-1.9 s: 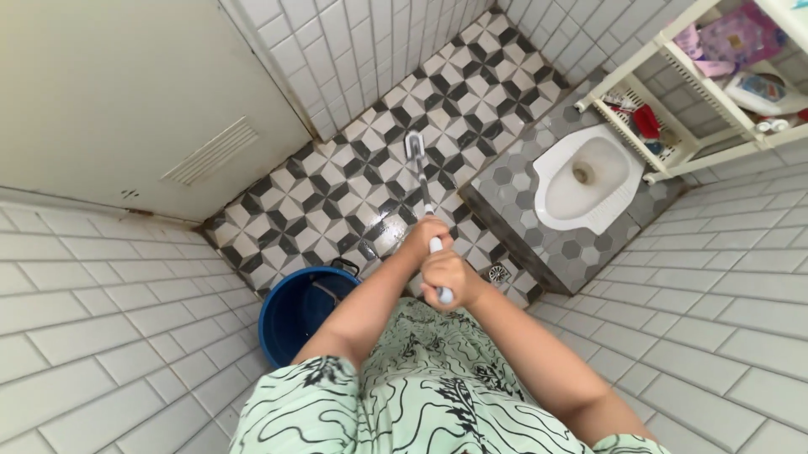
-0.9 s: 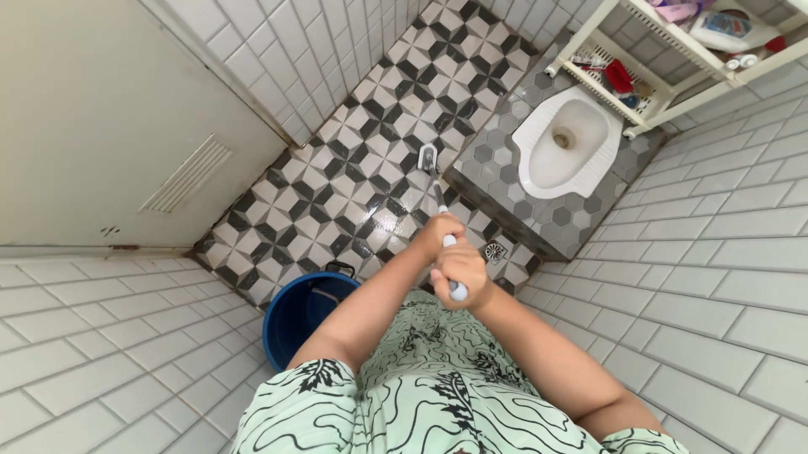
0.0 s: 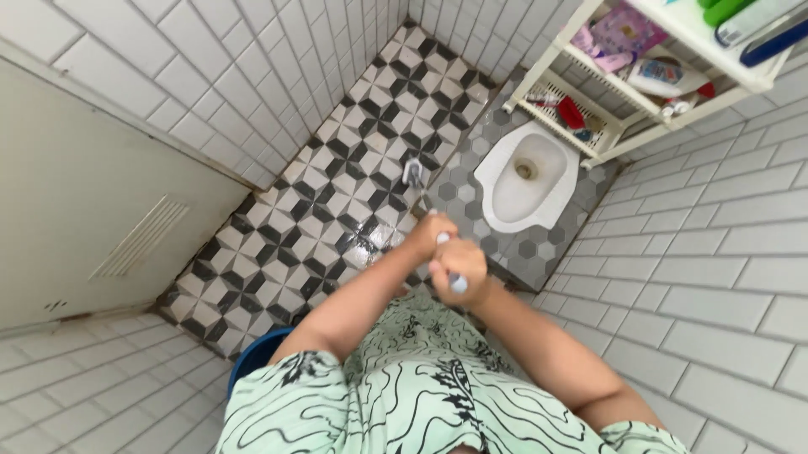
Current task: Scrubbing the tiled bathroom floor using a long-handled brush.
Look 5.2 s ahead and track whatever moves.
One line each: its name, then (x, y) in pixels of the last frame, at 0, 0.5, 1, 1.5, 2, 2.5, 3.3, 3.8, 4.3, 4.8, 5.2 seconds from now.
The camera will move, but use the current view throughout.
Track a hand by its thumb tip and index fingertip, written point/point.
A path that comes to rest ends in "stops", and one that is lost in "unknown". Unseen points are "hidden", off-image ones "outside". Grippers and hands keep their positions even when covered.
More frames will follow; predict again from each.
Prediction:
long-handled white and gray scrub brush: (432, 211) (431, 151) (398, 88) (410, 90) (413, 79) (454, 13) (442, 6) (438, 2) (429, 3) outside outside
left hand: (458, 241)/(449, 243) (453, 195)/(444, 195) (406, 146)/(397, 142) (418, 155)/(407, 150) (423, 147)/(408, 141) (458, 88)/(453, 85) (448, 78)/(445, 76) (446, 69)/(437, 67) (436, 67)/(429, 67) (437, 66)/(431, 65) (424, 67)/(419, 65)
right hand: (433, 261)/(443, 282) (417, 184)/(431, 209) (347, 103)/(355, 127) (362, 101)/(364, 127) (373, 75)/(370, 110) outside/(429, 30) outside/(418, 22) outside/(408, 26) (394, 4)/(397, 36) outside/(398, 12) outside/(385, 21)

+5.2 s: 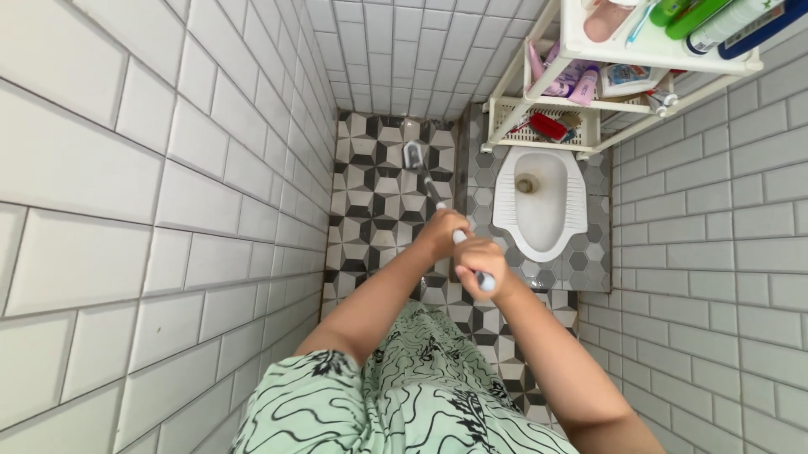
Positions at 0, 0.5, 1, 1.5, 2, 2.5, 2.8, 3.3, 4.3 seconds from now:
long-handled white and gray scrub brush: (441, 206) (434, 210) (424, 201) (419, 204) (412, 200) (397, 174) (390, 157) (404, 198) (405, 185)
left hand: (468, 237)/(465, 240) (464, 239)/(460, 244) (454, 226)/(450, 233) (455, 229)/(453, 233) (449, 223)/(440, 228) (436, 195)/(427, 203) (427, 182)/(418, 189) (443, 218)/(437, 225) (443, 205)/(435, 213)
right hand: (454, 263)/(468, 281) (456, 267)/(472, 285) (445, 251)/(461, 270) (454, 248)/(472, 268) (435, 253)/(454, 266) (419, 214)/(442, 229) (405, 194)/(424, 213) (434, 248)/(452, 260) (438, 227)/(461, 242)

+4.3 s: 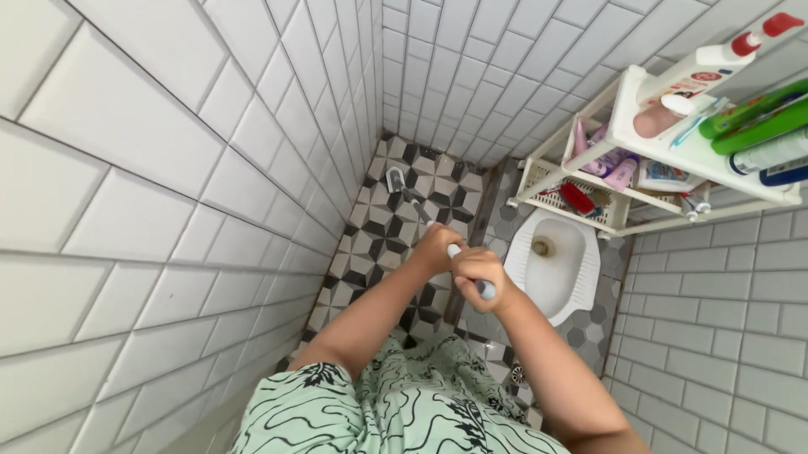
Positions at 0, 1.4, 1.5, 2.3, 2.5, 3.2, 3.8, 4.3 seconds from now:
long-handled white and gray scrub brush: (431, 222) (386, 174) (383, 189) (356, 300) (333, 352) (265, 404) (240, 436) (256, 433)
left hand: (460, 248)/(451, 254) (422, 210)/(423, 211) (419, 224)/(420, 223) (388, 317)/(379, 321) (383, 365)/(370, 368) (317, 417)/(303, 422) (293, 450)/(280, 448) (307, 442)/(296, 436)
right hand: (453, 272)/(470, 291) (406, 190)/(416, 217) (396, 217)/(406, 243) (340, 386)/(361, 389) (332, 449)/(360, 453) outside outside outside

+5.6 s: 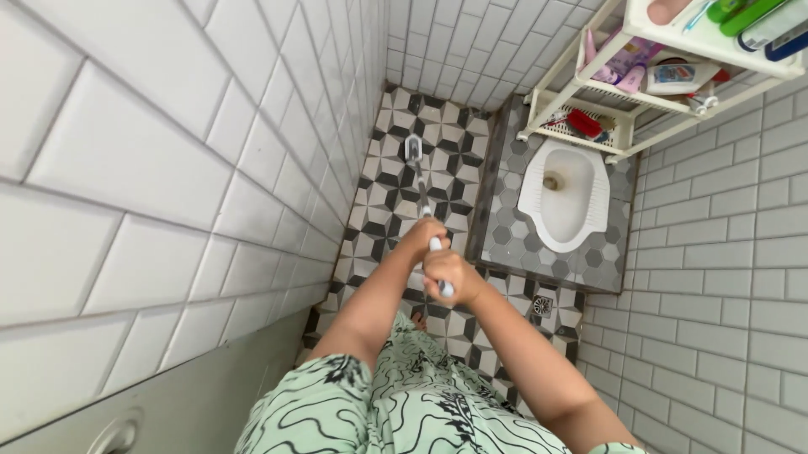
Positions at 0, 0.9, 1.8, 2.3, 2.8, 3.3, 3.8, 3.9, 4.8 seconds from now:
long-handled white and gray scrub brush: (427, 211) (437, 96) (467, 156) (491, 234) (504, 253) (519, 223) (537, 177) (530, 163) (537, 122)
left hand: (450, 240)/(440, 242) (464, 141)/(454, 147) (492, 200)/(479, 200) (510, 273)/(498, 274) (512, 284)/(506, 286) (525, 267)/(515, 265) (547, 229)/(539, 230) (537, 215)/(529, 214) (549, 177)/(536, 175)
right hand: (420, 278)/(437, 287) (455, 124)/(464, 146) (489, 191)/(488, 221) (511, 289)/(511, 316) (525, 306)/(523, 332) (535, 269)/(531, 296) (564, 221)/(552, 247) (549, 199)/(541, 226) (563, 139)/(560, 171)

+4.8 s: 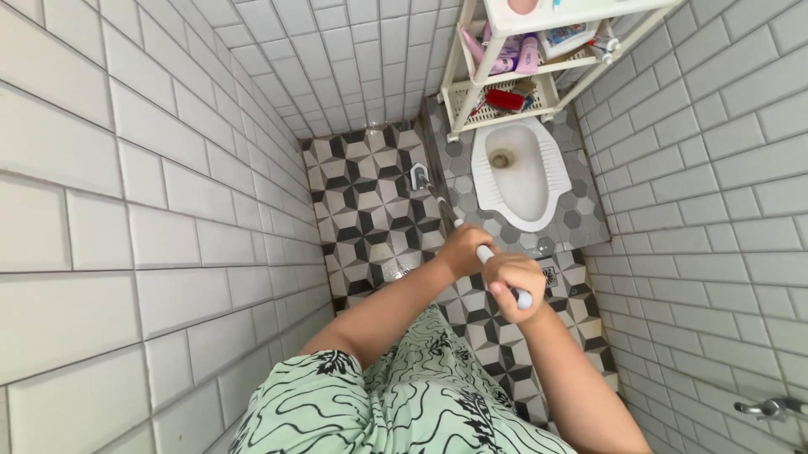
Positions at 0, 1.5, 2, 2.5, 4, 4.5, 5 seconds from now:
long-handled white and gray scrub brush: (457, 223) (442, 375) (412, 429) (395, 428) (479, 389) (479, 385) (486, 400)
left hand: (495, 251)/(483, 256) (477, 364)/(469, 374) (451, 408)/(441, 418) (440, 410)/(430, 422) (503, 399)/(488, 407) (493, 390)/(482, 394) (500, 397)/(487, 401)
right hand: (489, 278)/(502, 299) (479, 453)/(491, 453) outside outside outside outside outside

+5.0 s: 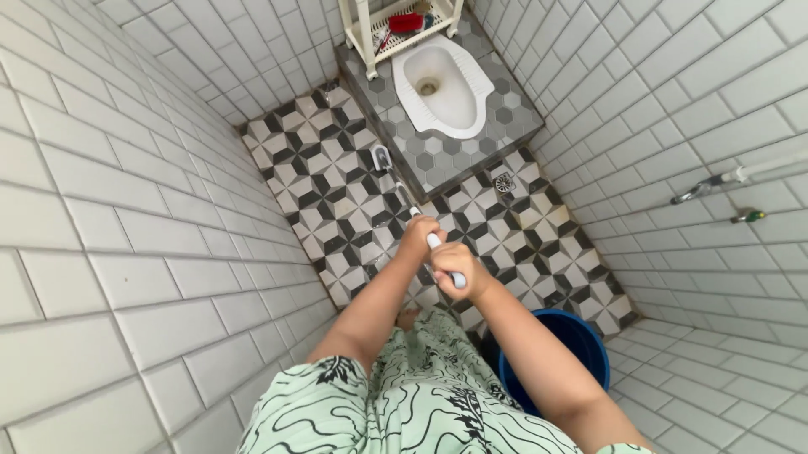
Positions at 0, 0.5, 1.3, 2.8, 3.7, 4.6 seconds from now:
long-handled white and gray scrub brush: (415, 211) (430, 265) (475, 340) (563, 284) (545, 250) (568, 191)
left hand: (445, 231)/(434, 238) (462, 277)/(451, 284) (496, 343)/(489, 342) (565, 313)/(558, 313) (552, 279)/(543, 288) (578, 227)/(572, 232)
right hand: (431, 269)/(445, 282) (450, 337)/(464, 341) (497, 420)/(507, 425) (569, 330)/(573, 355) (541, 278)/(541, 304) (599, 203)/(591, 232)

